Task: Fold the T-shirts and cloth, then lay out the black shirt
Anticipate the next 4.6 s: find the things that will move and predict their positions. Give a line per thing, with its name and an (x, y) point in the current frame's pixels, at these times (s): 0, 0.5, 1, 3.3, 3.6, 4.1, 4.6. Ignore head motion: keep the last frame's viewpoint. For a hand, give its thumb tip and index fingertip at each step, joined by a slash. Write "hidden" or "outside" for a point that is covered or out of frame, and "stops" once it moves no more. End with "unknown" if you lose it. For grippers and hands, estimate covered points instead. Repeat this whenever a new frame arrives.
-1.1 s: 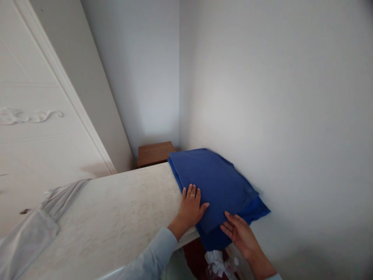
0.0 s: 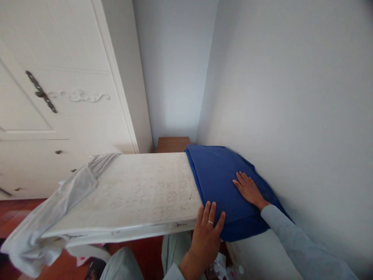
white CHINA T-shirt: (61, 201) (61, 201) (61, 201) (151, 212) (163, 204) (160, 194) (168, 203)
left hand: (224, 237)/(225, 212) (223, 250)/(222, 221) (139, 204)/(146, 195) unknown
right hand: (234, 182)/(236, 174) (203, 172)/(205, 164) (203, 179)/(204, 170) (178, 208)/(187, 191) (204, 190)/(193, 174) (192, 141)/(190, 141) (197, 163)/(196, 155)

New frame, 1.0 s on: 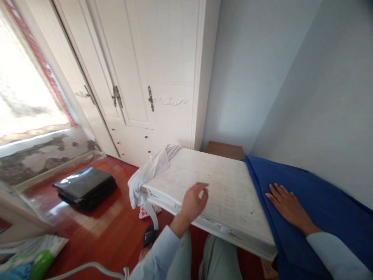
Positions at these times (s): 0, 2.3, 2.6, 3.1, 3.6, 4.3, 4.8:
white CHINA T-shirt: (150, 168) (212, 202) (223, 200) (212, 192) (216, 204) (201, 204) (206, 208)
right hand: (268, 197)/(268, 187) (273, 208)/(278, 197) (319, 202)/(288, 182) (267, 149)/(264, 148) (263, 175)/(262, 167) (246, 180)/(252, 183) (249, 185)/(250, 185)

